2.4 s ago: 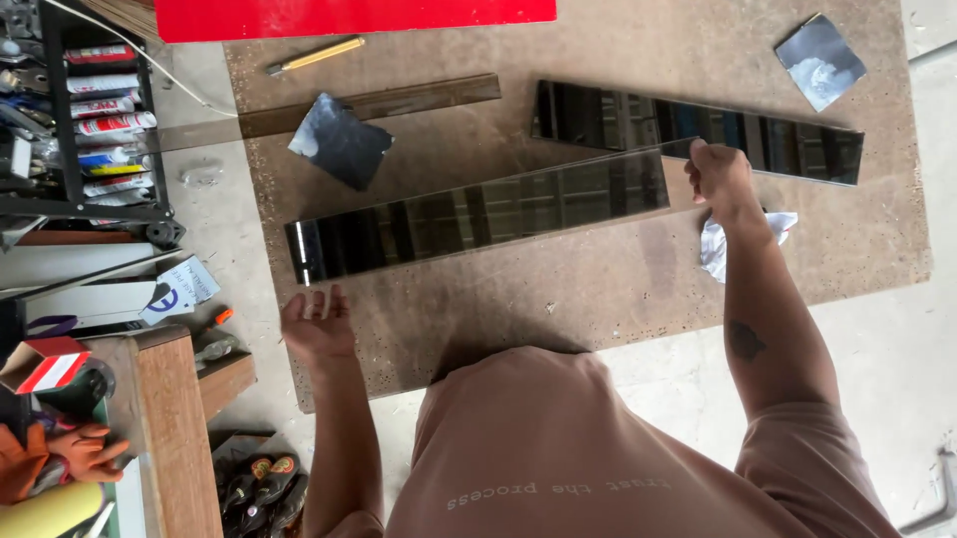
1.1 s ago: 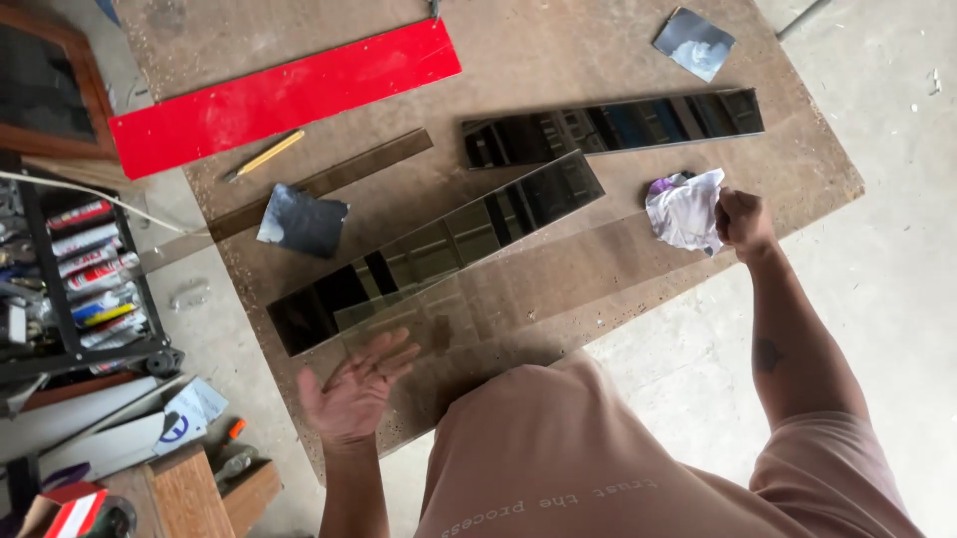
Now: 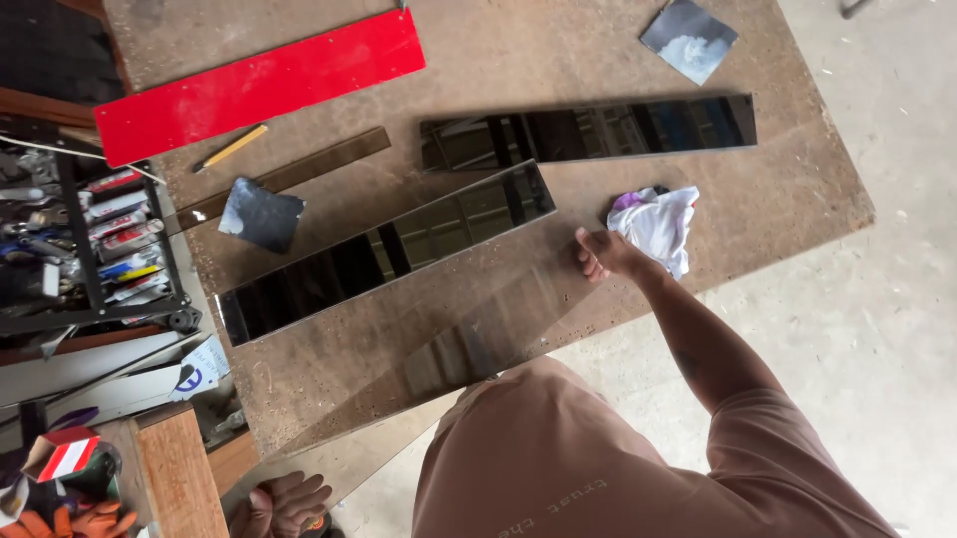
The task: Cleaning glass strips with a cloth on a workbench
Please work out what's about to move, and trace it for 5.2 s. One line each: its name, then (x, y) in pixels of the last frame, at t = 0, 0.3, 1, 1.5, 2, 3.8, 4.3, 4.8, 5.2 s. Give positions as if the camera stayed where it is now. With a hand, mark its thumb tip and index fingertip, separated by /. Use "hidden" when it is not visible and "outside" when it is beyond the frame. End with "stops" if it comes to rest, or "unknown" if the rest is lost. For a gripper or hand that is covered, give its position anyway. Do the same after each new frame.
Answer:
tinted glass strip: (434, 374) (444, 371) (433, 374) (432, 358) (363, 395) (411, 365) (431, 362) stops
white patterned cleaning cloth: (653, 227) (653, 222) (684, 204) (415, 347) (300, 411) (524, 285) (542, 277) (476, 322) (516, 292)
left hand: (251, 490)/(301, 474) (266, 496)/(313, 480) (264, 470)/(298, 461) (247, 457)/(277, 434) (216, 445)/(262, 404) (254, 423)/(275, 426) (266, 428)/(278, 437) stops
right hand: (580, 228)/(580, 264) (620, 231)/(622, 205) (663, 225)/(681, 202) (381, 391)/(383, 343) (260, 483)/(238, 441) (488, 316)/(512, 289) (515, 300)/(527, 283) (452, 335)/(467, 311) (495, 311)/(515, 280)

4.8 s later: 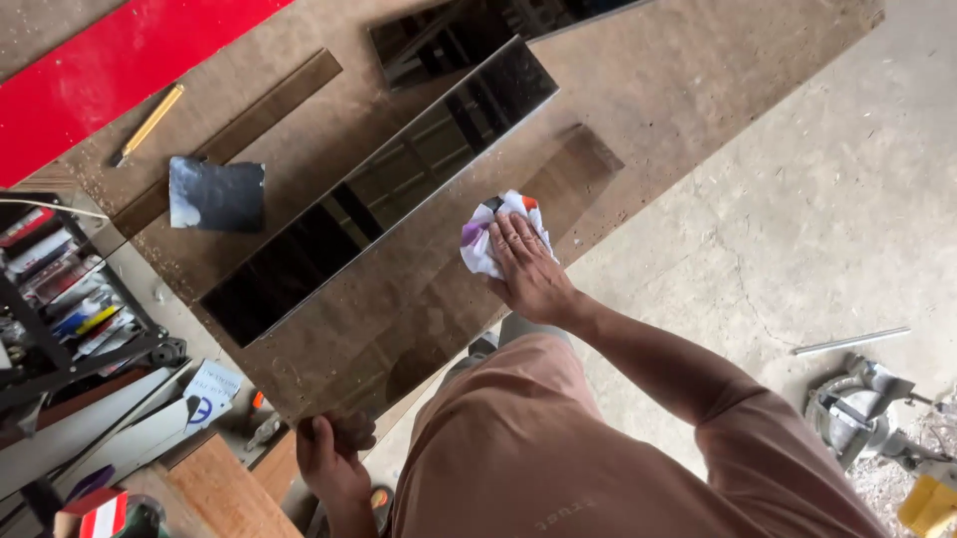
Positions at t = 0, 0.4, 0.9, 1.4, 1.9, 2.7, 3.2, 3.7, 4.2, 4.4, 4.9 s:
tinted glass strip: (464, 294) (462, 296) (469, 290) (467, 289) (464, 288) (469, 278) (461, 278) (457, 284) (457, 279) (462, 275) (435, 309)
white patterned cleaning cloth: (502, 233) (532, 192) (605, 147) (611, 165) (526, 203) (522, 193) (573, 142) (529, 205) (466, 265) (351, 390) (323, 415)
left hand: (318, 417)/(331, 415) (318, 418)/(330, 414) (317, 416)/(333, 423) (319, 416)/(333, 427) (317, 416)/(333, 422) (313, 407)/(324, 417) (302, 406)/(317, 417) (307, 402)/(319, 410) (291, 419)/(328, 401) (280, 442)/(317, 393) (252, 459)/(301, 391)
right hand: (487, 249)/(495, 218) (521, 214)/(532, 174) (566, 168)/(592, 143) (608, 142)/(614, 156) (510, 232)/(507, 183) (521, 206)/(517, 185) (550, 160)/(554, 131) (524, 203)/(507, 185) (454, 294)/(439, 261) (358, 441)/(329, 417) (334, 480)/(318, 451)

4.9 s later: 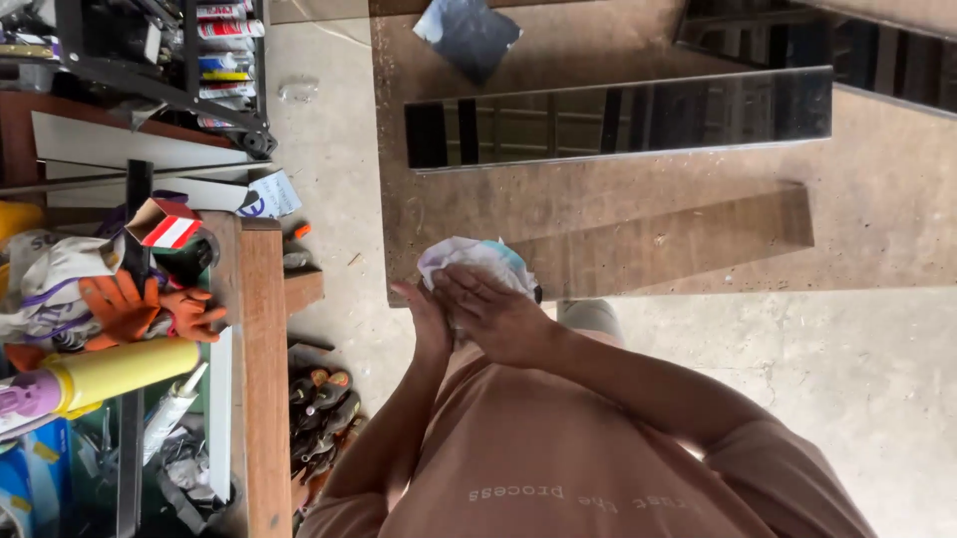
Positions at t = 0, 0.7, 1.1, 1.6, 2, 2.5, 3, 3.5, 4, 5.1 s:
tinted glass strip: (613, 257) (627, 251) (654, 269) (693, 244) (703, 273) (699, 264) (684, 259) (696, 254) (685, 261) (674, 250)
white patterned cleaning cloth: (476, 275) (580, 264) (609, 280) (597, 266) (634, 261) (601, 266) (550, 270) (676, 254) (774, 237) (771, 244)
left hand: (397, 268)/(435, 246) (411, 263)/(467, 272) (373, 300)/(427, 247) (494, 306)/(530, 286) (517, 265)/(548, 270) (476, 247)/(525, 239) (466, 241)/(503, 234) (507, 243)/(525, 261) (501, 239)/(516, 257) (509, 210)/(519, 235)
right hand: (453, 331)/(449, 301) (562, 286)/(550, 261) (647, 282)/(593, 269) (635, 274)/(603, 269) (657, 276)/(633, 262) (593, 289)/(574, 246) (536, 315)/(512, 283) (653, 294)/(654, 252) (737, 246)/(766, 217) (740, 255)/(784, 223)

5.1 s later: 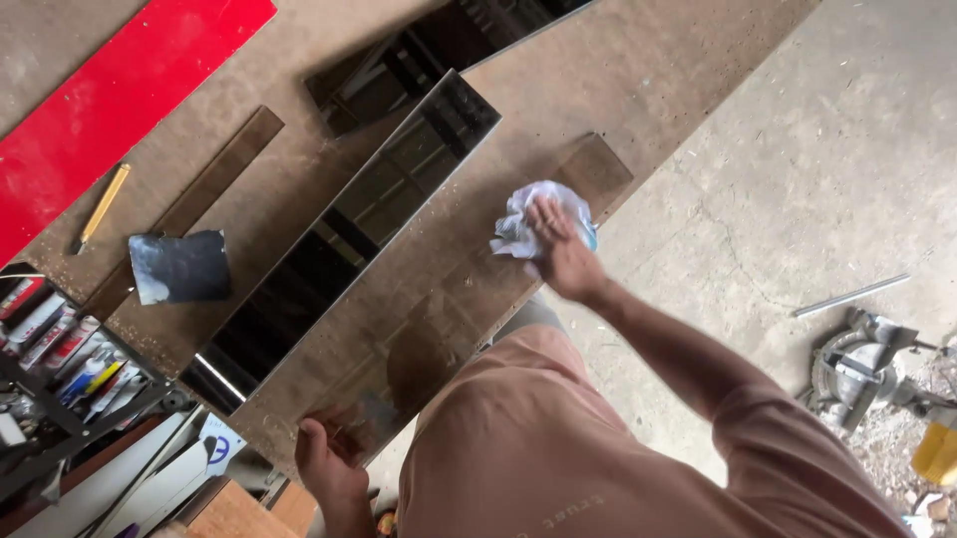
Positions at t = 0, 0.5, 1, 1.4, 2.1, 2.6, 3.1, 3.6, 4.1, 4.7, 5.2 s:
tinted glass strip: (471, 299) (469, 300) (466, 305) (464, 310) (479, 306) (470, 304) (474, 311) (449, 329) (467, 307) (448, 280) (414, 290)
white patterned cleaning cloth: (543, 221) (594, 151) (543, 226) (550, 227) (590, 156) (562, 195) (403, 434) (391, 425) (452, 421) (630, 66) (630, 66)
left hand: (301, 417)/(337, 410) (298, 424)/(336, 416) (300, 424)/(333, 417) (303, 425)/(337, 419) (306, 429)/(341, 428) (288, 447)/(341, 417) (282, 458)/(332, 417) (270, 483)/(326, 410) (317, 426)/(348, 421) (241, 411)/(262, 410) (197, 382)/(227, 384)
right hand: (529, 248)/(538, 196) (559, 171)/(580, 129) (534, 247)/(544, 206) (548, 238)/(561, 196) (556, 184)/(574, 141) (526, 244)/(537, 195) (396, 513)/(358, 485) (375, 520)/(335, 485) (454, 484)/(428, 455) (652, 74)/(712, 6) (563, 161)/(565, 158)

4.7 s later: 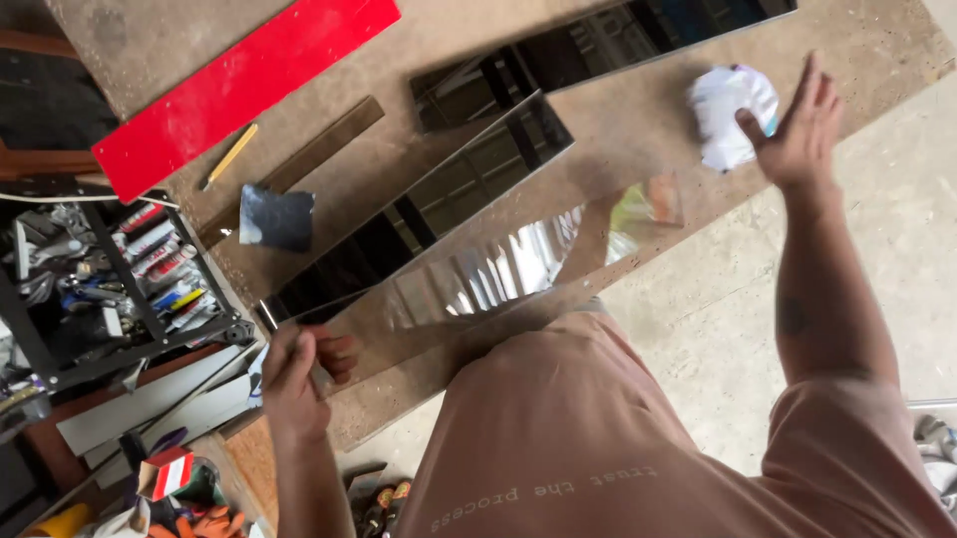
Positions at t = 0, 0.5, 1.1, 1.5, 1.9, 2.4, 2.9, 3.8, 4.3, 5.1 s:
tinted glass strip: (493, 272) (457, 287) (495, 15) (561, 23) (570, 51) (569, 54) (575, 59) (581, 44) (581, 49) (586, 58)
left hand: (305, 334)/(320, 339) (280, 302)/(300, 310) (282, 31)/(292, 43) (358, 39)/(383, 51) (382, 75)/(397, 87) (392, 73)/(393, 88) (444, 131)/(455, 64) (392, 54)/(385, 68) (411, 45)/(395, 60) (270, 334)/(254, 333)
right hand: (725, 127)/(797, 74) (623, 191)/(626, 189) outside outside outside outside (662, 57)/outside outside outside (532, 157)/(542, 111)

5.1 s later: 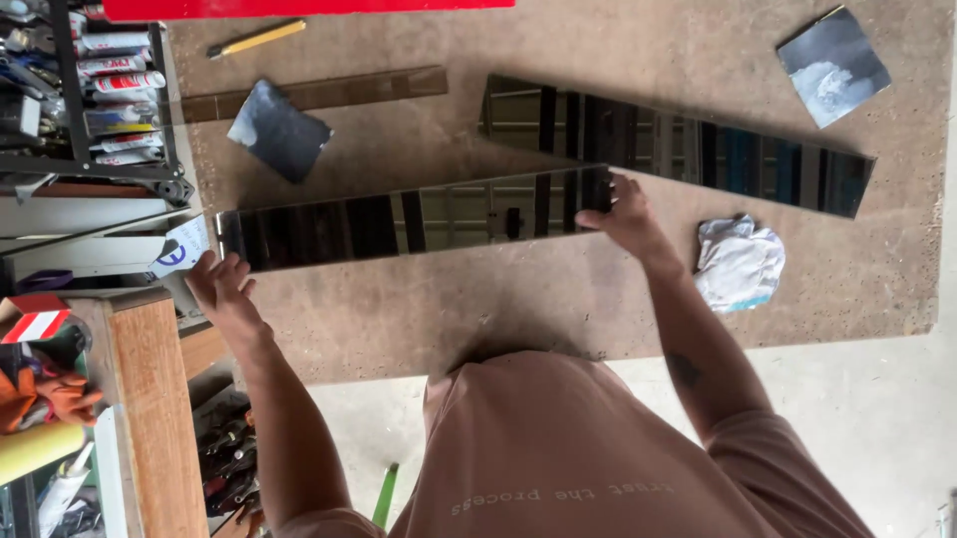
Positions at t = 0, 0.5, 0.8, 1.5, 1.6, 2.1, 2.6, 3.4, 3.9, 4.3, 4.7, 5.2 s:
tinted glass strip: (419, 220) (415, 219) (405, 230) (402, 230) (402, 229) (419, 235) (435, 233) (409, 370) (444, 372) (465, 352) (465, 327) (460, 322)
white patterned cleaning cloth: (737, 265) (737, 265) (737, 265) (737, 265) (737, 265) (737, 265) (737, 265) (737, 265) (737, 265) (737, 265) (735, 260) (580, 309)
left hand: (227, 267)/(208, 253) (209, 295)/(193, 285) (207, 305)/(190, 291) (228, 338)/(215, 323) (227, 340)/(213, 325) (286, 318)/(302, 304) (241, 309)/(273, 291) (120, 404)/(222, 368) (235, 441)/(265, 403) (244, 442)/(294, 387) (266, 439)/(305, 380) (238, 344)/(313, 347)
right hand: (572, 218)/(603, 178) (595, 209)/(611, 188) (567, 232)/(613, 155) (590, 204)/(624, 210) (589, 204)/(621, 213) (611, 183)/(621, 193) (637, 187)/(639, 200) (762, 307)/(769, 308) (683, 323)/(685, 322) (675, 308)/(679, 304) (716, 282)/(732, 267) (579, 323)/(604, 301)

